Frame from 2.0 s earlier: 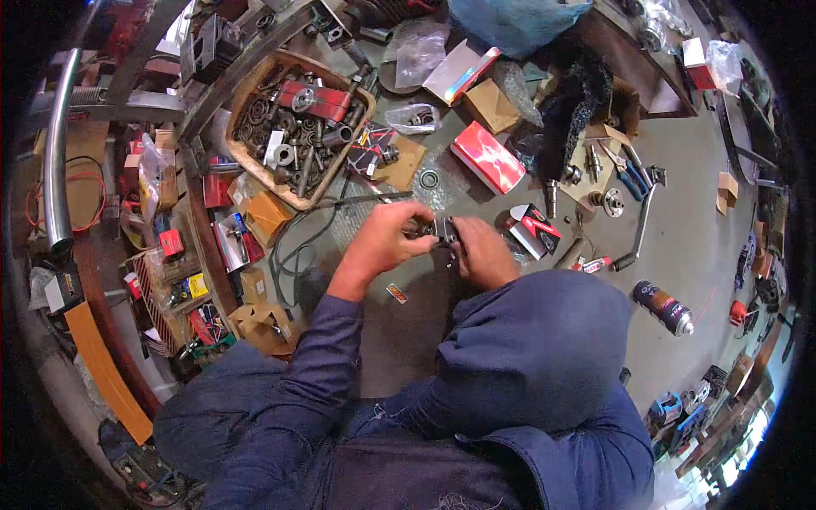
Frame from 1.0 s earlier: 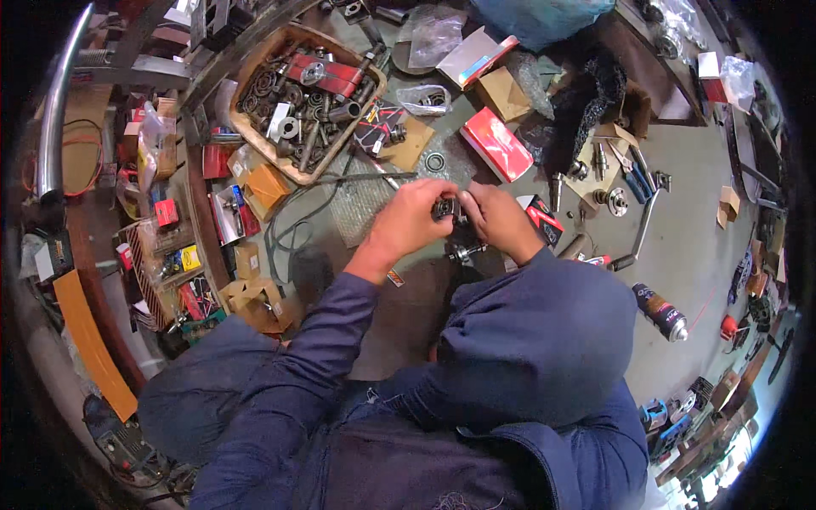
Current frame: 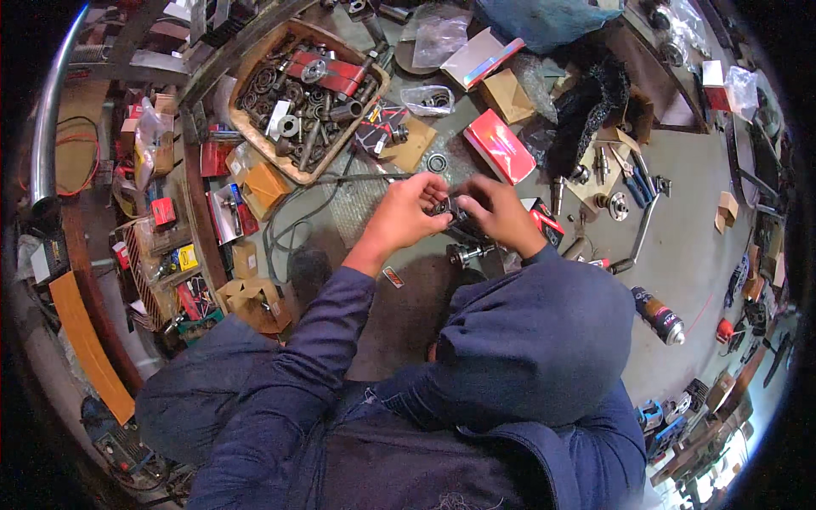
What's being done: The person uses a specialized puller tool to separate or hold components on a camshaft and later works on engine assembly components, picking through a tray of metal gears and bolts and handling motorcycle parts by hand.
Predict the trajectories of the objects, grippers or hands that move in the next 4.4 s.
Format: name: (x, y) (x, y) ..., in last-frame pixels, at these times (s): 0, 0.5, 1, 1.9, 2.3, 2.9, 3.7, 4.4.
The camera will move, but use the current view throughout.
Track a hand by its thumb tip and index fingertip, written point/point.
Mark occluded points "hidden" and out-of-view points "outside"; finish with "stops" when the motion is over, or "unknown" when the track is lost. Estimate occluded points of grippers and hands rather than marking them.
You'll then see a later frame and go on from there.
left hand: (449, 218)/(444, 190) (446, 218)/(437, 194) (444, 205)/(431, 189) (441, 209)/(433, 198) (441, 216)/(436, 203) (435, 204)/(428, 205) (404, 162)/(406, 168) (381, 146)/(372, 128)
right hand: (466, 203)/(467, 193) (464, 202)/(462, 194) (461, 204)/(460, 194) (454, 229)/(461, 191) (454, 221)/(469, 192) (464, 217)/(462, 203) (428, 151)/(420, 128) (423, 153)/(420, 136)

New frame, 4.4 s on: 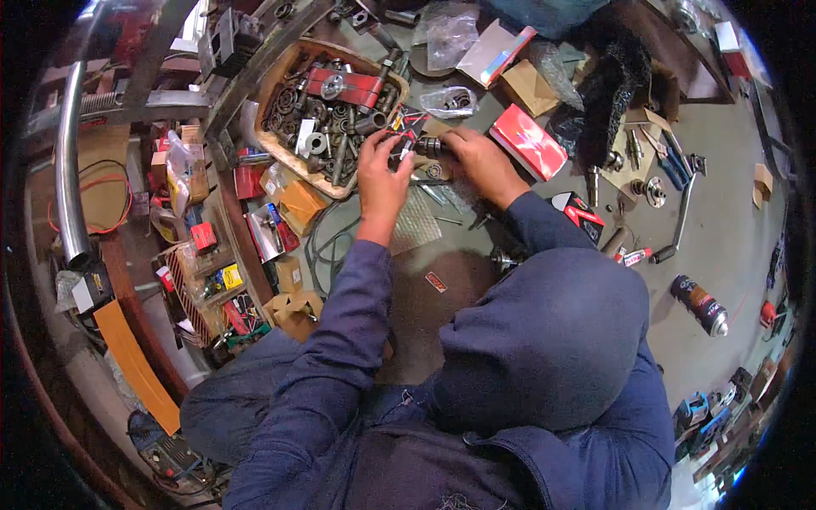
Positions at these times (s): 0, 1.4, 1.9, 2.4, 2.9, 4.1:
steel camshaft: (431, 147) (527, 147) (481, 145) (494, 162) (477, 170) (570, 163)
left hand: (408, 154)/(397, 138) (480, 159)/(477, 142) (439, 143)/(439, 146) (448, 151)/(447, 140) (457, 166)/(454, 159) (511, 403)/(572, 260)
right hand: (451, 157)/(446, 139) (549, 172)/(539, 141) (499, 165)/(498, 143) (509, 178)/(507, 156) (497, 180)/(494, 161) (596, 187)/(578, 153)

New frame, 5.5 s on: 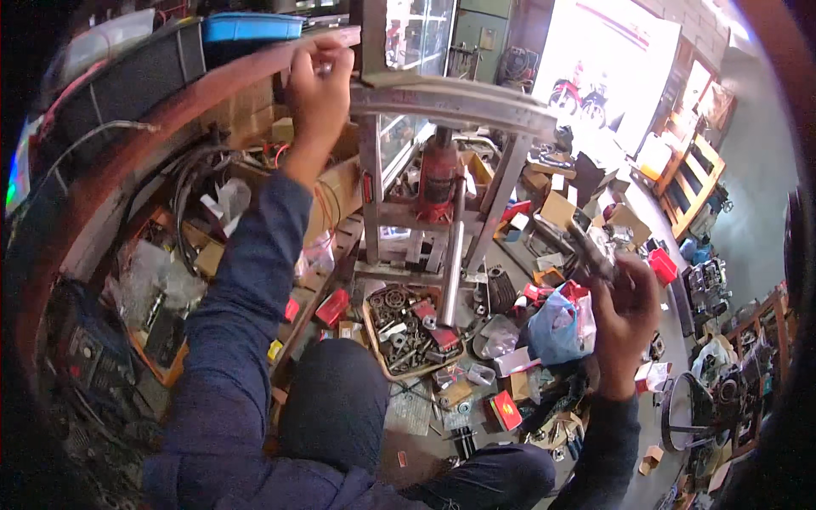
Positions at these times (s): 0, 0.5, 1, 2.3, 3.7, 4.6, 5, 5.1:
steel camshaft: (592, 252) outside outside outside outside outside (400, 235) (415, 270)
left hand: (360, 58)/(344, 54) outside outside (389, 1)/outside outside outside (394, 267)/(389, 264) (409, 262)/(404, 264)
right hand: (599, 280)/(618, 259) outside outside outside (504, 415)/(523, 407) (515, 378)/(527, 366) (435, 270)/(446, 269) (440, 262)/(452, 265)

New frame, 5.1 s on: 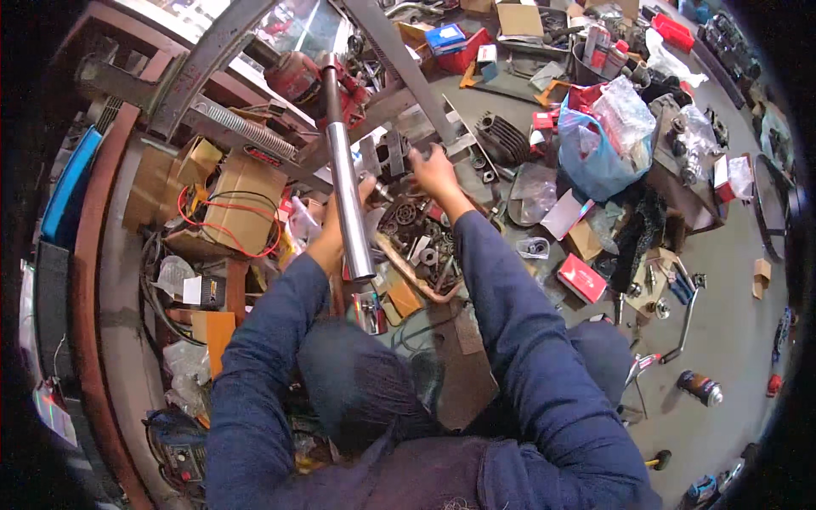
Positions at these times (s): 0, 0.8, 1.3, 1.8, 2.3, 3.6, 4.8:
steel camshaft: (377, 190) (363, 159) (369, 149) (356, 151) (344, 164) (345, 162) (340, 181)
flat steel bar: (395, 153) (390, 160) (392, 151) (379, 148) (364, 166) (419, 258) (419, 258)
silver metal block with hole: (427, 255) (427, 255) (427, 255) (427, 255) hidden (442, 227) hidden
left hand: (364, 188)/(364, 191) (365, 154)/(358, 149) (365, 151)/(360, 146) (363, 149)/(359, 144) (338, 163)/(335, 161) (329, 156)/(338, 156) (331, 158)/(351, 166)
right hand: (402, 161)/(422, 153) (395, 163)/(395, 151) (389, 158)/(393, 144) (381, 158)/(387, 138) (363, 184)/(369, 174) (448, 227)/(450, 217) (466, 218)/(468, 213)

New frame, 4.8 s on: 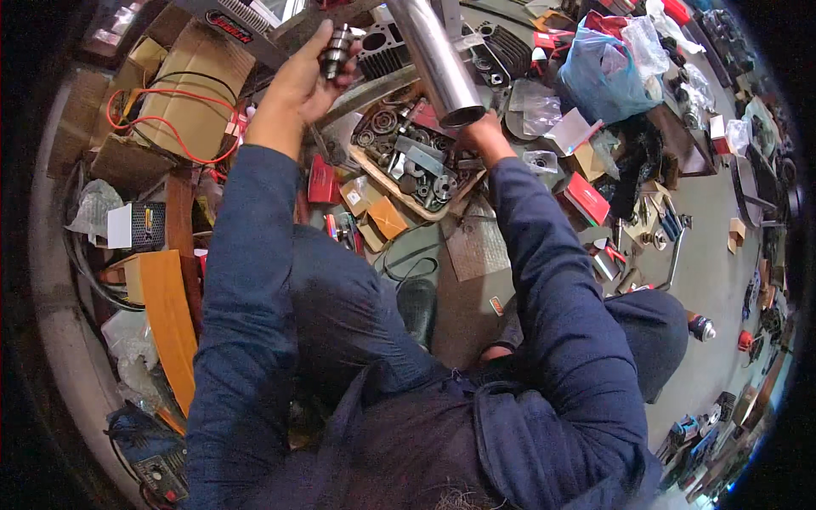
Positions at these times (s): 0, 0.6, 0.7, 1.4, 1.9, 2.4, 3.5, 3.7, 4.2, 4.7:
steel camshaft: (335, 52) (334, 102) (342, 105) (388, 129) (383, 118) (379, 107) (382, 87) (386, 88) (386, 99) (385, 114)
red bearing separator: (433, 120) (430, 127) (433, 132) (452, 113) (392, 101) (393, 106) (382, 92) (385, 94) (393, 99) (369, 102)
left hand: (328, 22)/(352, 36) (351, 79)/(351, 87) (351, 93)/(349, 100) (398, 150)/(399, 120) (366, 99)/(378, 88) (351, 80)/(366, 70) (357, 67)/(361, 55) (361, 67)/(369, 55) (354, 57)/(390, 52) (327, 61)/(367, 43)
right hand: (460, 125)/(462, 121) (433, 132)/(448, 139) (433, 137)/(452, 141) (475, 110)/(487, 107) (417, 113)/(423, 117) (421, 110)/(433, 113) (389, 145)/(424, 94) (388, 140)/(425, 99) (384, 148)/(421, 88) (397, 167)/(411, 96)

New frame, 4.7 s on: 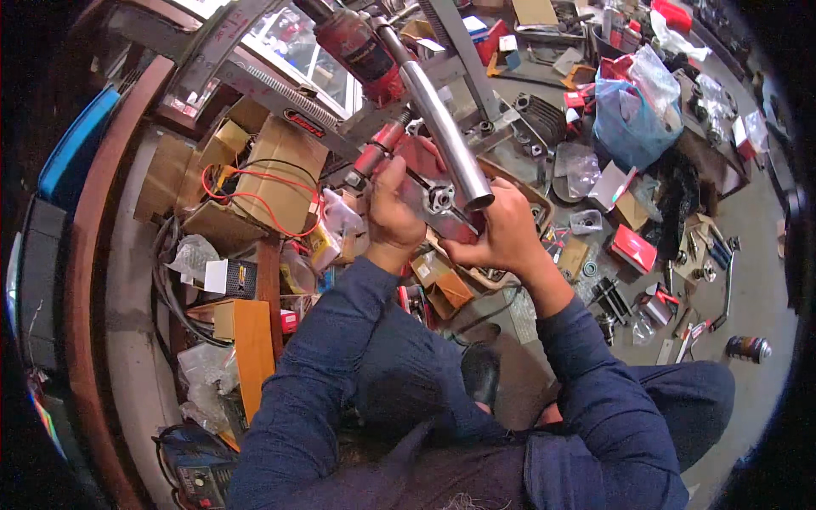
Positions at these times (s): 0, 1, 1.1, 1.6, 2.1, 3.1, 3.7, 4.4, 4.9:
steel camshaft: (441, 198) (450, 205) (449, 201) (471, 167) (426, 114) (419, 129) stops
red bearing separator: (427, 189) (435, 189) (432, 182) (468, 165) (431, 116) (425, 137) stops
left hand: (390, 157)/(420, 139) (417, 182)/(442, 158) (416, 168)/(439, 149) (339, 171)/(329, 173) (316, 173)/(296, 178) (412, 148)/(414, 141) (420, 140)/(411, 132) (413, 143)/(407, 137) (408, 145)/(405, 138)
right hand: (454, 241)/(459, 181) (463, 235)/(464, 175) (463, 235)/(465, 176) (480, 184)/(493, 179) (430, 127)/(456, 126) (478, 112)/(488, 103) (529, 149)/(530, 138) (527, 155)/(528, 144) (533, 176)/(535, 171)

